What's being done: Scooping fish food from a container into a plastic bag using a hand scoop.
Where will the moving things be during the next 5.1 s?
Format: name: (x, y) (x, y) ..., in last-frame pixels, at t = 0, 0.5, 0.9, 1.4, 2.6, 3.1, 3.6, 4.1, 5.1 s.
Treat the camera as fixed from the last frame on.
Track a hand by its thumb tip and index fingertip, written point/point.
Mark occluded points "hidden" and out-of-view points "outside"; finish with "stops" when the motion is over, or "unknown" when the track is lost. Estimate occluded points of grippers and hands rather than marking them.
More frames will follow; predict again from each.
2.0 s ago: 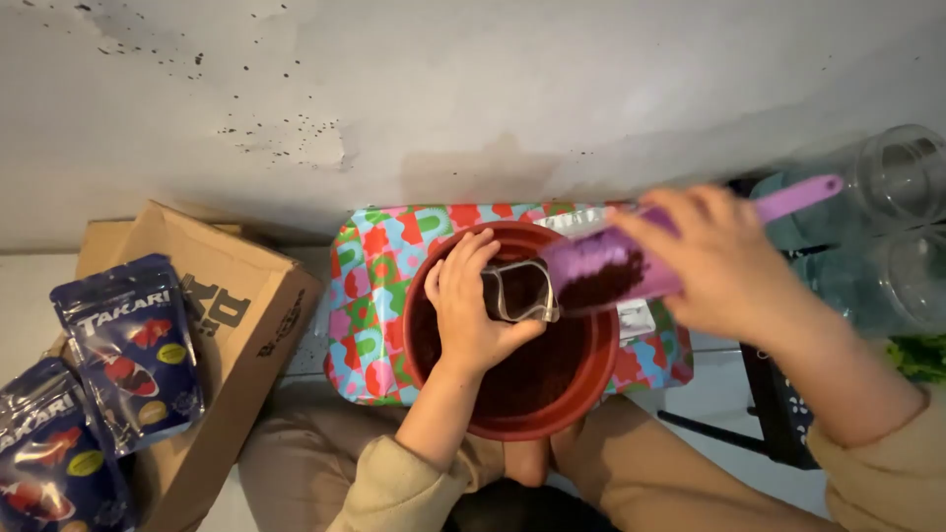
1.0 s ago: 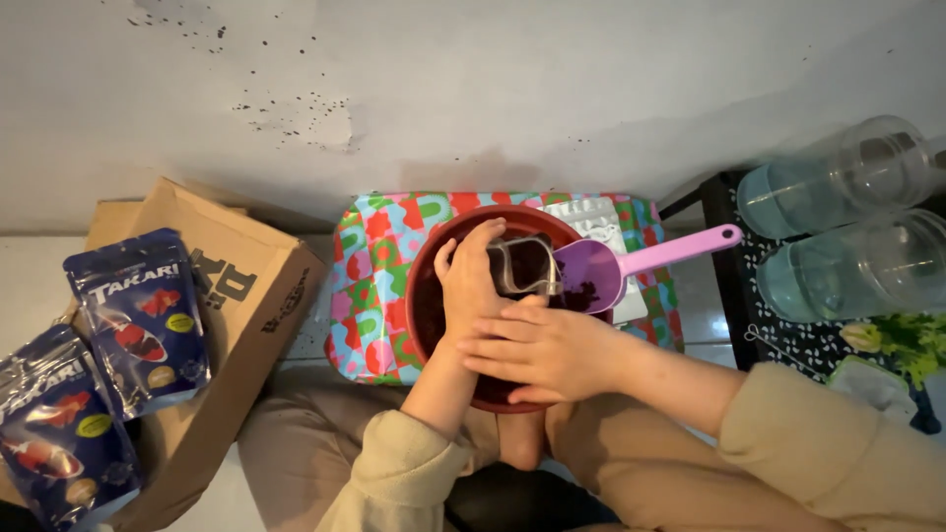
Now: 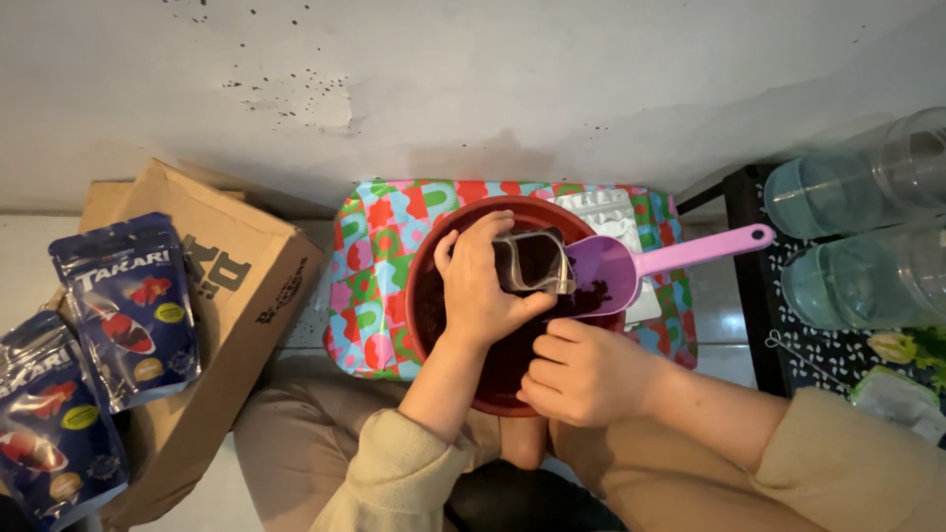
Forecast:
pink-purple plastic scoop: (630, 267) (630, 267) (630, 267) (630, 267) (630, 267) (630, 267) (616, 273) (602, 277) (604, 280)
small clear zip bag: (529, 263) (532, 265) (533, 263) (531, 264) (525, 265) (511, 254) (492, 250) (486, 254) (496, 259)
left hand: (563, 292)/(509, 224) (555, 277)/(513, 222) (564, 294)/(510, 223) (558, 284)/(510, 228) (541, 280)/(503, 229) (549, 281)/(496, 225) (523, 274)/(478, 218) (516, 268)/(475, 217) (516, 276)/(483, 229)
right hand: (519, 403)/(538, 385) (487, 388)/(456, 344) (512, 380)/(503, 365) (505, 383)/(472, 374) (507, 355)/(471, 337) (562, 353)/(554, 342) (559, 299)/(567, 236) (551, 302)/(561, 244) (548, 305)/(562, 249)

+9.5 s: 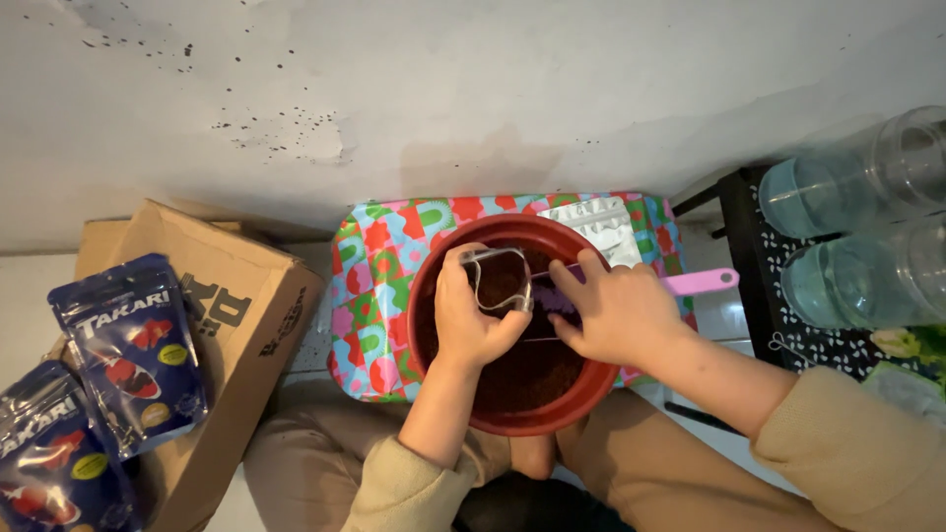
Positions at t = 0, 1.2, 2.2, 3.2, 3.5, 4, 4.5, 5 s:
pink-purple plastic scoop: (602, 294) (611, 293) (628, 279) (635, 247) (676, 219) (715, 188) (707, 197) (710, 194)
small clear zip bag: (498, 279) (496, 281) (501, 277) (501, 280) (515, 283) (517, 291) (517, 289) (525, 289)
left hand: (521, 293)/(486, 254) (509, 295)/(486, 256) (516, 287)/(493, 254) (516, 293)/(495, 261) (527, 301)/(502, 263) (540, 313)/(504, 254) (548, 315)/(502, 252) (559, 316)/(506, 252)
right hand: (556, 322)/(555, 265) (580, 324)/(563, 279) (588, 336)/(579, 262) (628, 288)/(593, 227) (673, 245)/(647, 181) (664, 204)/(618, 198) (668, 206)/(616, 197) (633, 219)/(609, 202)

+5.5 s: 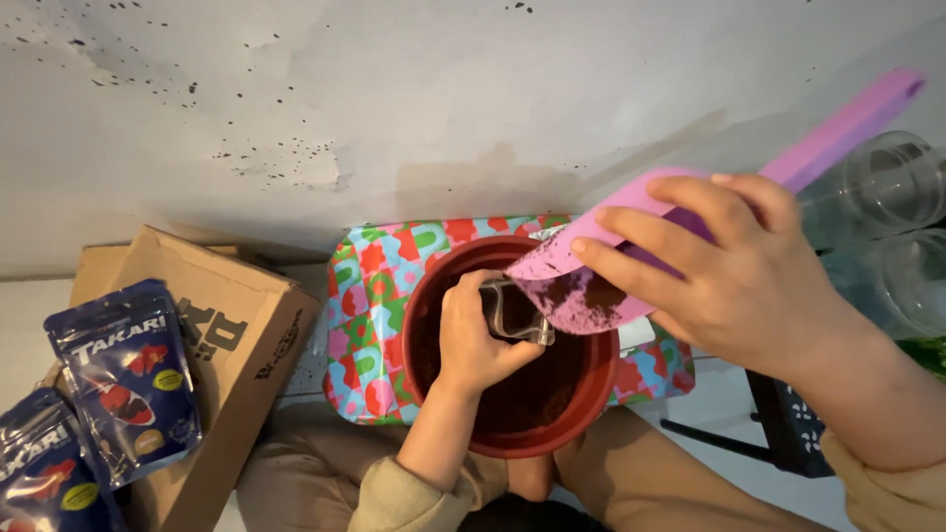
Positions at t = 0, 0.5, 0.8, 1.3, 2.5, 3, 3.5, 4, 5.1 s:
pink-purple plastic scoop: (683, 229) (679, 226) (687, 224) (684, 279) (587, 362) (605, 358) (601, 357) (597, 351) (621, 323)
small clear zip bag: (516, 312) (515, 313) (519, 316) (513, 306) (484, 309) (505, 269) (507, 269) stops
left hand: (547, 332)/(501, 275) (545, 328)/(489, 274) (548, 331)/(490, 275) (541, 324)/(488, 273) (519, 338)/(464, 262) (539, 280)/(470, 257) (531, 283)/(471, 263) (511, 305)/(481, 262) (513, 304)/(473, 268)
right hand: (645, 254)/(586, 243) (603, 262)/(576, 258) (603, 262)/(582, 270) (638, 338)/(612, 233) (530, 412)/(526, 332) (544, 399)/(549, 319) (540, 398)/(544, 318) (540, 397)/(539, 319) (603, 384)/(561, 312)

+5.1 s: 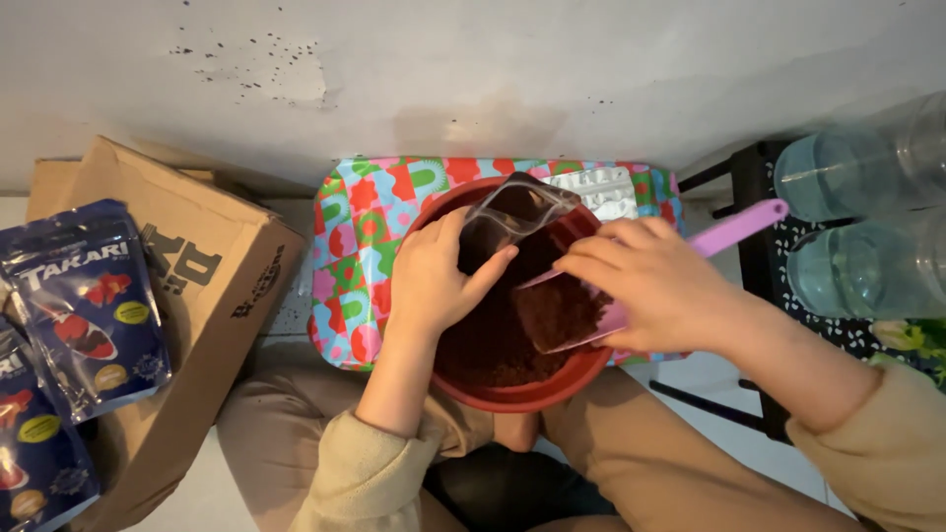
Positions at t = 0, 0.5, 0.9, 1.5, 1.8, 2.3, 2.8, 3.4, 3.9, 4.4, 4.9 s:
pink-purple plastic scoop: (628, 284) (654, 260) (667, 253) (595, 295) (601, 290) (653, 265) (676, 263) (712, 217) (720, 205) stops
small clear zip bag: (517, 216) (517, 225) (514, 225) (516, 225) (518, 224) (516, 227) (516, 227) (510, 238) stops
left hand: (514, 255)/(473, 213) (491, 252)/(495, 200) (475, 243)/(476, 200) (469, 236)/(484, 206) (468, 235)/(487, 206) (467, 240)/(481, 235) (463, 238)/(474, 237) (469, 247)/(483, 244) stops
right hand: (601, 345)/(565, 267) (634, 312)/(602, 234) (645, 314)/(601, 241) (567, 335)/(524, 288) (561, 347)/(535, 267) (633, 316)/(600, 236) (669, 310)/(617, 241) (654, 250)/(656, 176) (665, 245)/(667, 159) (655, 239)/(669, 156) (654, 250)/(664, 161)

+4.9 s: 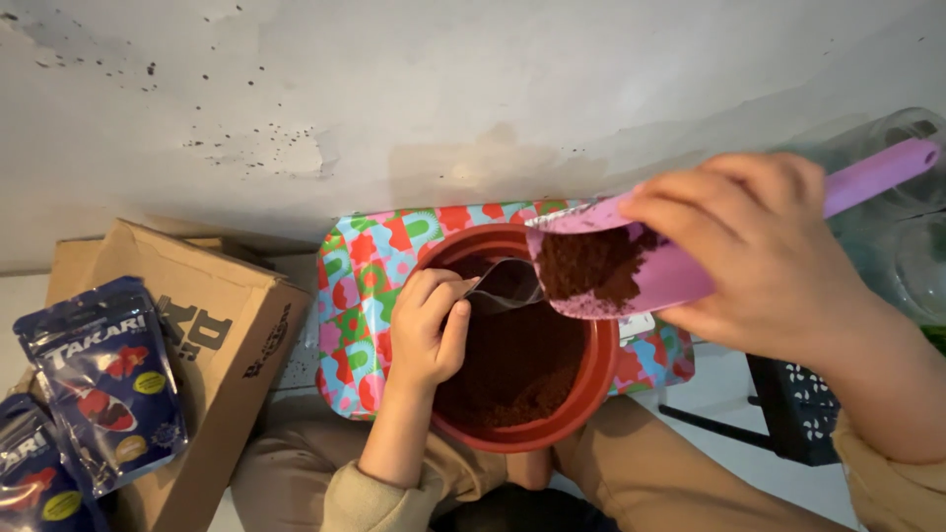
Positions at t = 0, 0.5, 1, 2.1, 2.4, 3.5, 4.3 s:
right hand: (635, 285)/(633, 206) (639, 264)/(624, 213) (635, 260)/(625, 216) (642, 267)/(612, 222) (638, 275)/(608, 232) (649, 260)/(628, 231) (649, 264)/(624, 244)

